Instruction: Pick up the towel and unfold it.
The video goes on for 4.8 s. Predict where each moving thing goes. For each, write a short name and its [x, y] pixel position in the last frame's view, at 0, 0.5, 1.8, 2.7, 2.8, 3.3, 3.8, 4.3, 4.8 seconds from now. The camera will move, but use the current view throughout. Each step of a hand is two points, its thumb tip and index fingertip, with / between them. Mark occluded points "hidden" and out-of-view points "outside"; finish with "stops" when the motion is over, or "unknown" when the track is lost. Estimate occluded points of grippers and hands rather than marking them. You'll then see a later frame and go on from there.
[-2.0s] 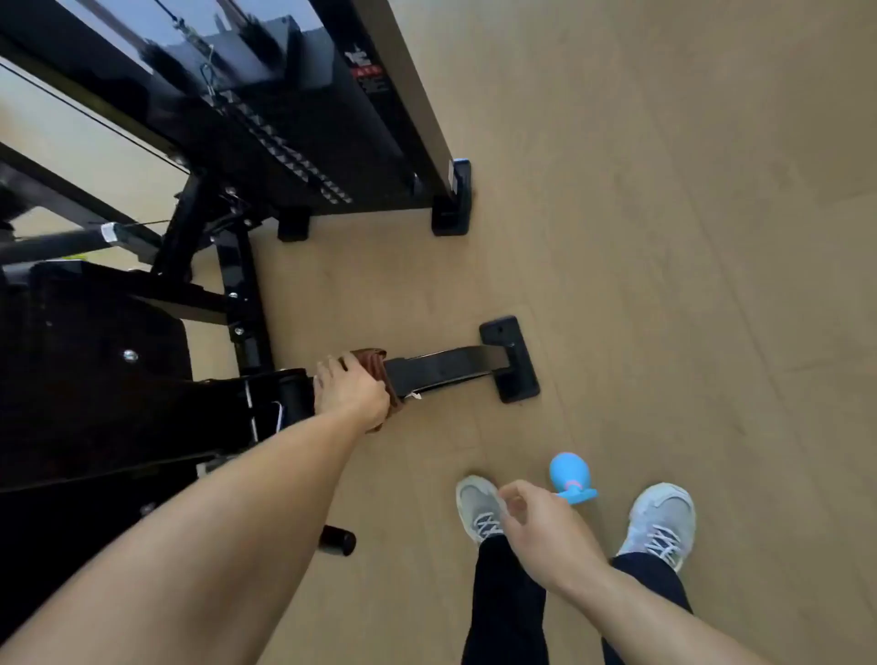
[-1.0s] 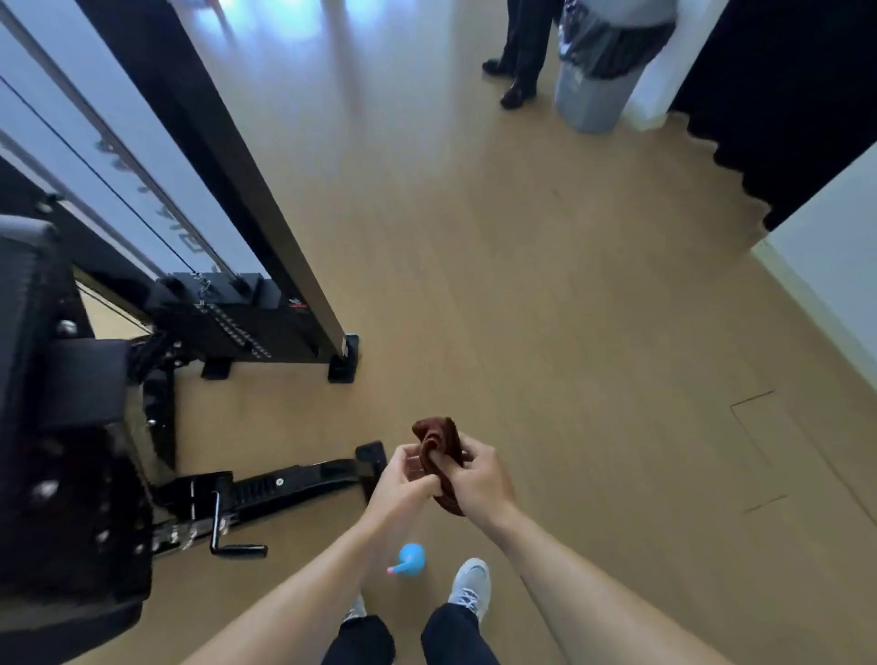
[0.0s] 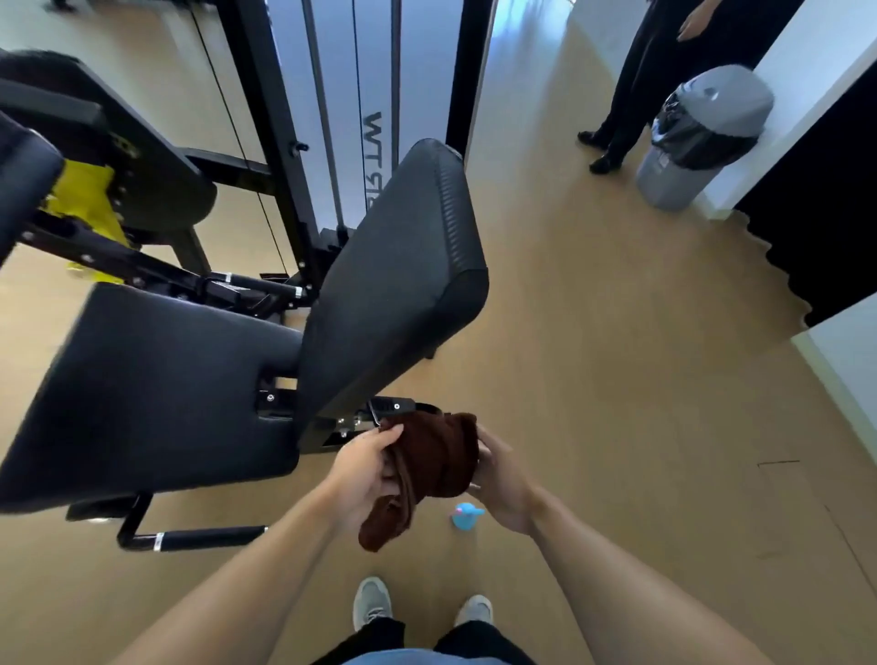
brown towel: [426, 463] [375, 511] [318, 561] [306, 551] [298, 559] [285, 535] [300, 492] [285, 504] [277, 470]
left hand: [400, 430]/[415, 432] [310, 454]/[329, 445] [318, 526]/[329, 501] [289, 468]/[311, 461] [290, 471]/[317, 464] [293, 489]/[302, 482] [262, 567]/[261, 542] [261, 454]/[283, 465] [256, 458]/[272, 443]
right hand: [474, 424]/[437, 440] [427, 537]/[408, 541] [339, 512]/[349, 496] [297, 490]/[290, 485] [296, 483]/[291, 478] [297, 470]/[302, 468] [346, 389]/[336, 387] [288, 473]/[291, 470] [325, 467]/[305, 491]

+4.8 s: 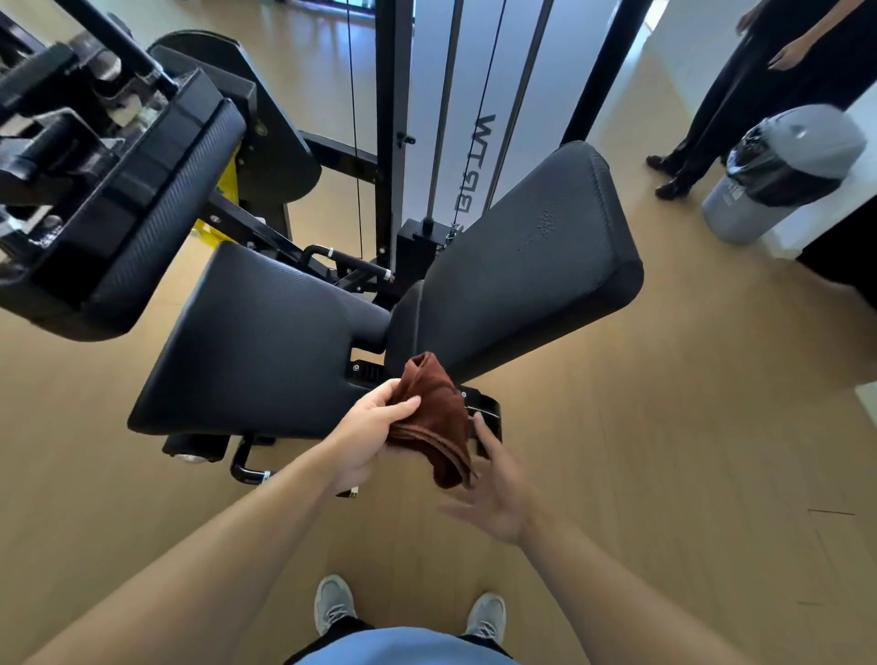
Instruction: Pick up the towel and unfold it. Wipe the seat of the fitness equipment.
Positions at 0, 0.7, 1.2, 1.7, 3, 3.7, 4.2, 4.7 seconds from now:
brown towel: [433, 415] [433, 312] [476, 269] [437, 275] [388, 362] [382, 387] [397, 302] [394, 328]
left hand: [418, 402]/[428, 392] [383, 307]/[393, 312] [444, 305]/[439, 316] [394, 308]/[397, 307] [350, 350]/[356, 345] [340, 360]/[348, 355] [343, 355]/[350, 351] [354, 336]/[361, 334]
right hand: [468, 421]/[440, 442] [450, 279]/[443, 281] [460, 292]/[454, 273] [421, 287]/[419, 274] [377, 386]/[376, 377] [374, 410]/[374, 403] [394, 318]/[392, 313] [390, 338]/[388, 337]

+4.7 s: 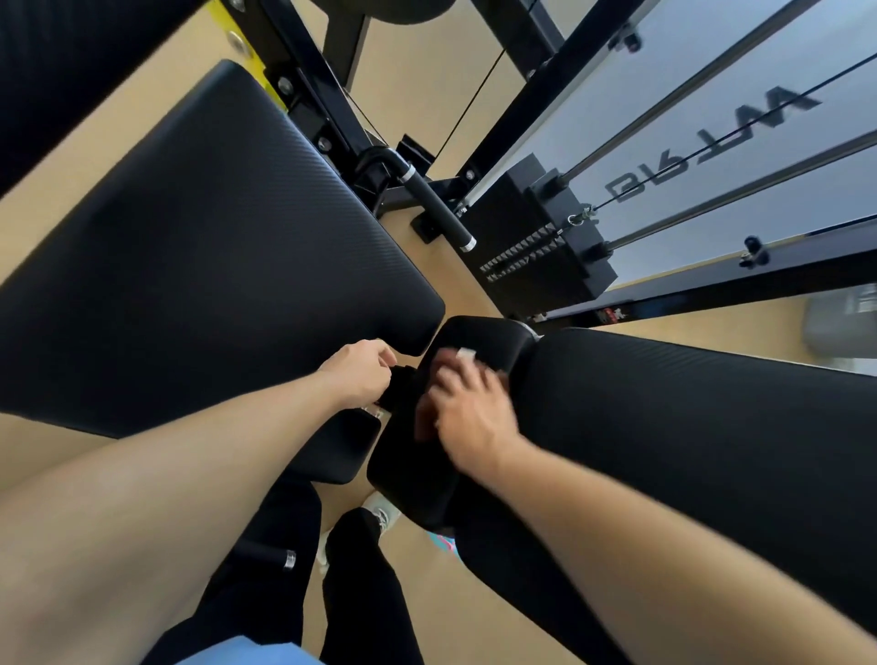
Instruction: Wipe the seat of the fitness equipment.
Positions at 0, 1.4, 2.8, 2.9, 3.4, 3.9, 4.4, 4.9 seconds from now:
brown towel: [449, 388] [584, 344] [536, 382] [534, 396] [470, 520] [395, 501] [397, 484] outside
left hand: [385, 367]/[395, 360] [505, 394]/[512, 374] [495, 398]/[508, 360] [488, 403]/[500, 372] [427, 516]/[441, 487] [372, 585]/[366, 551] [322, 621]/[323, 604] outside/[514, 628]
right hand: [436, 409]/[432, 389] [564, 343]/[569, 328] [507, 370]/[518, 359] [501, 386]/[514, 375] [442, 522]/[456, 487] [408, 530]/[375, 499] [410, 524]/[385, 485] outside

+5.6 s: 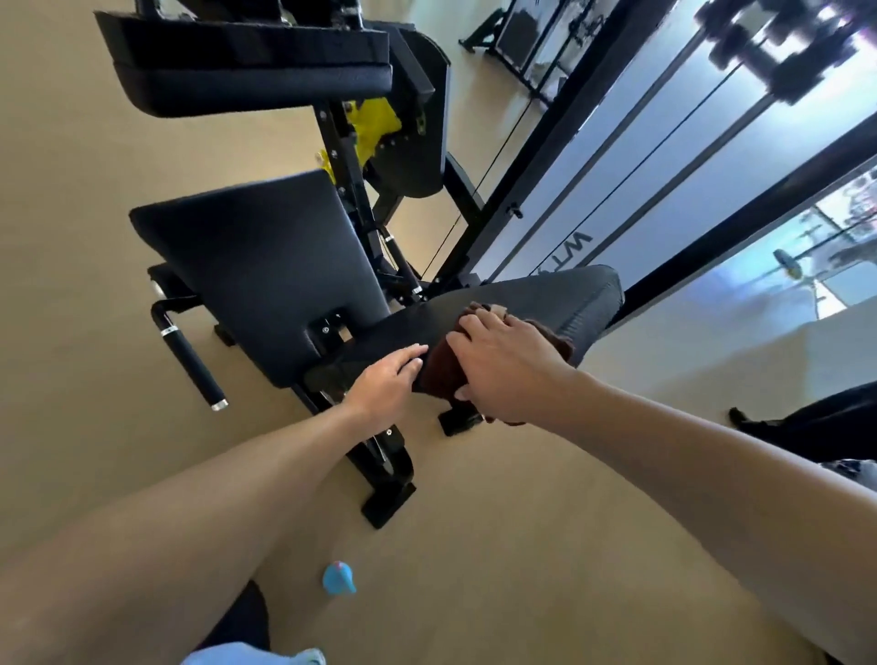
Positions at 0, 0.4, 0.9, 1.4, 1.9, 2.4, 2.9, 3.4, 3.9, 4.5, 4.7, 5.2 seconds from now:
brown towel: [466, 359] [440, 334] [475, 333] [481, 286] [577, 308] [512, 367] [569, 333] [543, 370] [616, 283] [555, 263] [568, 269] [560, 248]
left hand: [416, 359]/[428, 346] [372, 319]/[383, 324] [415, 299]/[422, 305] [444, 314]/[439, 315] [450, 320]/[452, 322] [421, 334]/[416, 340] [494, 340]/[490, 325] [531, 311]/[506, 298] [575, 223]/[575, 250] [541, 248]/[529, 263] [567, 227]/[554, 259] [571, 236]/[565, 223]
right hand: [449, 386]/[449, 343] [436, 332]/[431, 329] [473, 325]/[453, 327] [484, 286]/[468, 289] [574, 299]/[534, 304] [523, 408]/[486, 371] [575, 340]/[553, 300] [552, 381]/[521, 350] [620, 277]/[598, 255] [559, 262]/[547, 257] [571, 254]/[552, 251] [570, 224]/[523, 253]

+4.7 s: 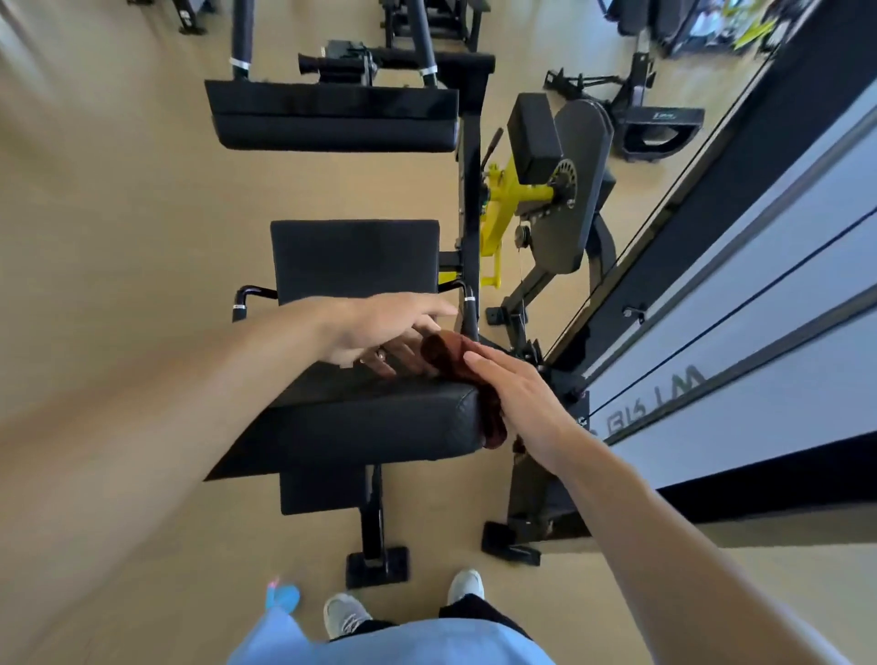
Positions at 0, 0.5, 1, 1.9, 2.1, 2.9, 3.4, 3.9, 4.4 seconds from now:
brown towel: [463, 373] [489, 344] [480, 365] [417, 360] [415, 360] [418, 364] [421, 374] [418, 365] [339, 362]
left hand: [457, 309]/[453, 351] [487, 329]/[503, 312] [467, 335]/[454, 332] [413, 346]/[405, 356] [416, 342]/[413, 351] [410, 349]/[402, 351] [417, 344]/[411, 353] [380, 347]/[371, 360] [298, 363]/[286, 374]
right hand: [468, 352]/[451, 339] [503, 314]/[468, 338] [476, 307]/[465, 329] [420, 359]/[413, 355] [424, 359]/[414, 353] [425, 362]/[413, 358] [417, 365]/[409, 359] [415, 364]/[407, 351] [341, 360]/[329, 353]

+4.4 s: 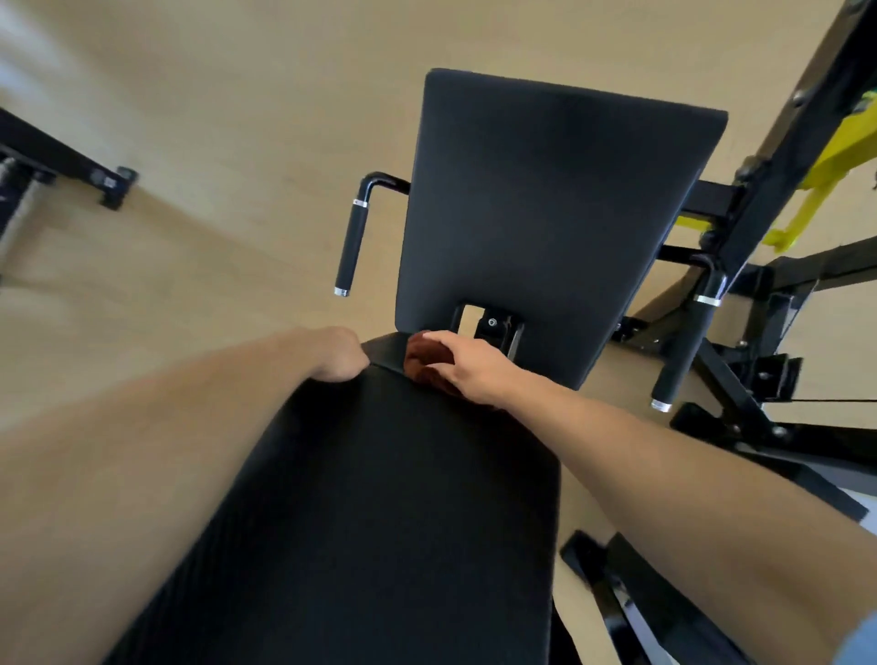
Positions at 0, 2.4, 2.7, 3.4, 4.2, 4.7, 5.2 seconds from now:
brown towel: [428, 362] [235, 476] [70, 590] outside outside outside outside
left hand: [363, 356]/[353, 355] [202, 377]/[227, 373] [149, 376]/[189, 367] outside outside outside outside
right hand: [428, 366]/[422, 339] [224, 448]/[244, 452] [48, 557]/[88, 543] outside unknown

